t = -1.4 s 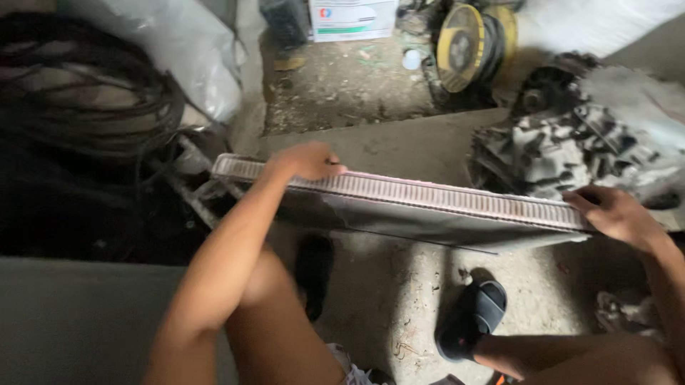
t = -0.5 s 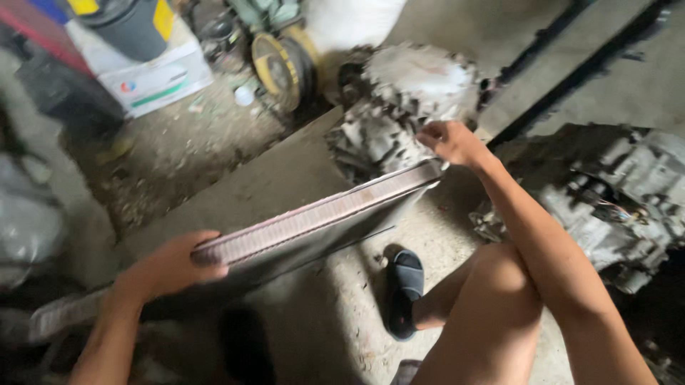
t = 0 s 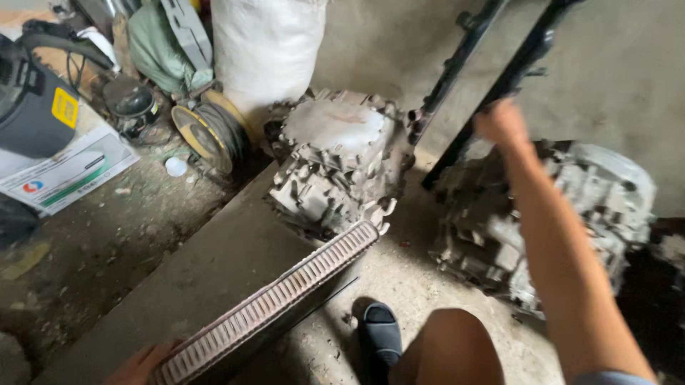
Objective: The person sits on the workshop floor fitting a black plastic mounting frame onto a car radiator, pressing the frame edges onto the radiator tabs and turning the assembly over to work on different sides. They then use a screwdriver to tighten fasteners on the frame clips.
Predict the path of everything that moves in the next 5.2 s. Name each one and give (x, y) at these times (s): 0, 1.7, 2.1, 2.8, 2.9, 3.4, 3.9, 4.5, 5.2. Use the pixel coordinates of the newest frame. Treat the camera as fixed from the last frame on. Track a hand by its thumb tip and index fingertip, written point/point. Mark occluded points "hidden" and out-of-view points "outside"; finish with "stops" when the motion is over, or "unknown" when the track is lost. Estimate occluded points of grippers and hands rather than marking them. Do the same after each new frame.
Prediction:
silver radiator core: (230, 337) (212, 344) outside outside stops
black plastic radiator frame: (505, 86) hidden hidden outside hidden hidden outside outside outside
left hand: (188, 376)/(180, 335) (180, 367)/(159, 325) outside/(124, 363) outside outside outside outside outside outside

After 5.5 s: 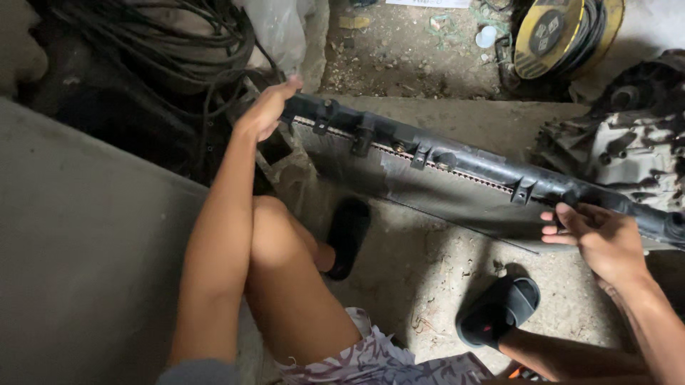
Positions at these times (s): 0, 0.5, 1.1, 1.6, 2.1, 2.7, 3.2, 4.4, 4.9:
left hand: (293, 78)/(304, 86) (289, 92)/(301, 90) (295, 112)/(303, 95) (293, 112)/(301, 97) (284, 114)/(294, 98) (281, 116)/(293, 101) (278, 116)/(289, 104) (297, 107)/(287, 114) (303, 98)/(286, 83)
right hand: (563, 206)/(557, 208) (563, 211)/(559, 211) (558, 210)/(553, 211) (553, 212)/(547, 213) (547, 209)/(539, 214) (544, 204)/(538, 217) (543, 208)/(537, 223) outside (513, 201)/(549, 154)

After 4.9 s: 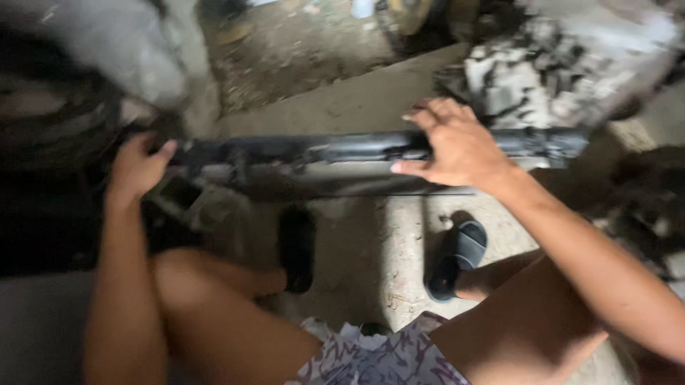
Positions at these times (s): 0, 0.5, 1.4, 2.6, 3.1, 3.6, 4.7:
silver radiator core: (359, 178) (359, 178) (364, 164) (366, 165) (361, 164) (356, 162) (356, 150)
black plastic radiator frame: (364, 148) (352, 147) hidden (662, 91) (641, 85) (653, 84) outside
left hand: (176, 137)/(155, 127) (127, 101)/(106, 91) (468, 189)/(480, 144) (473, 161)/(461, 133) (473, 163)/(459, 135) (476, 159)/(456, 130) (463, 127)/(435, 96)
right hand: (399, 169)/(416, 113) (332, 167)/(347, 133) unknown

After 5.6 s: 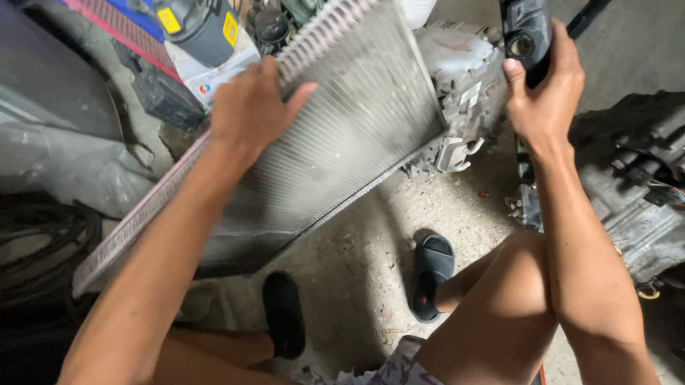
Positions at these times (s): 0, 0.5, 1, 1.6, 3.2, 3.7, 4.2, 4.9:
silver radiator core: (294, 166) (288, 134) (259, 109) (257, 110) (256, 143) (283, 142) (309, 169) (262, 213)
black plastic radiator frame: (527, 53) (529, 64) (492, 85) (459, 110) (448, 100) (436, 101) (340, 132) (235, 166)
left hand: (313, 89)/(268, 80) (244, 53)/(197, 50) (126, 108)/(118, 123) (75, 199)/(65, 187) (163, 227)/(176, 224) (220, 221)/(237, 214) (235, 237)/(240, 228) (218, 262)/(229, 250)
right hand: (512, 66)/(550, 27) (515, 63)/(536, 37) (465, 77)/(497, 61) (448, 89)/(445, 77) (429, 69)/(439, 73) (388, 70)/(399, 56) unknown

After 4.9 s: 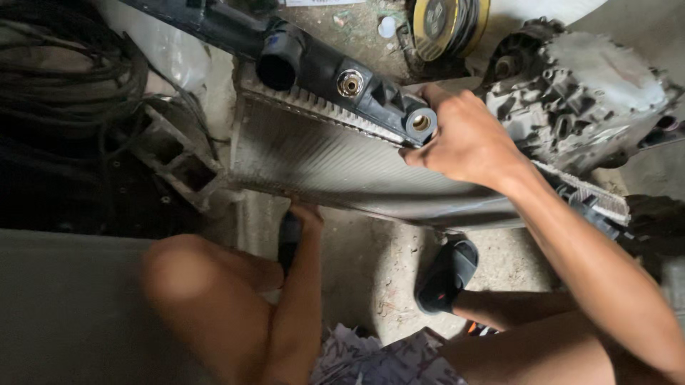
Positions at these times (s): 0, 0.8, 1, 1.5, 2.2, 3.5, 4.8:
silver radiator core: (369, 166) (382, 182) (395, 176) (409, 176) (389, 170) (405, 177) (426, 156)
black plastic radiator frame: (412, 120) (423, 111) (568, 84) (606, 166) (557, 176) (535, 178) (681, 182)
left hand: (281, 185)/(291, 176) (191, 98)/(193, 103) (182, 87)/(193, 75) (190, 78)/(213, 75) (178, 92)/(202, 64) (441, 154)/(415, 161) (413, 84)/(368, 100)
right hand: (417, 159)/(426, 123) (411, 155)/(447, 105) (528, 123)/(560, 78) (572, 201)/(603, 168) (540, 210)/(554, 175) (524, 212)/(540, 172) (659, 192)/outside

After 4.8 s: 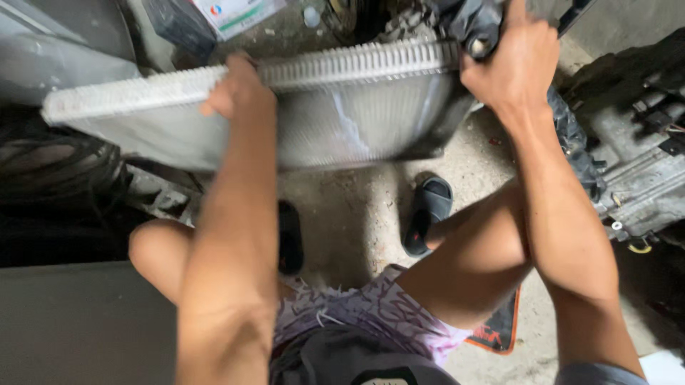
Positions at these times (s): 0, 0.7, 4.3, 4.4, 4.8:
silver radiator core: (294, 112) (204, 78) (284, 84) (289, 80) (312, 86)
black plastic radiator frame: (482, 37) (463, 39) hidden (595, 83) outside
left hand: (239, 60)/(219, 89) (163, 1)/outside (262, 94)/(274, 77) (270, 87)/(286, 64) (305, 86)/(316, 69)
right hand: (473, 56)/(508, 21) (463, 54)/(491, 12) unknown

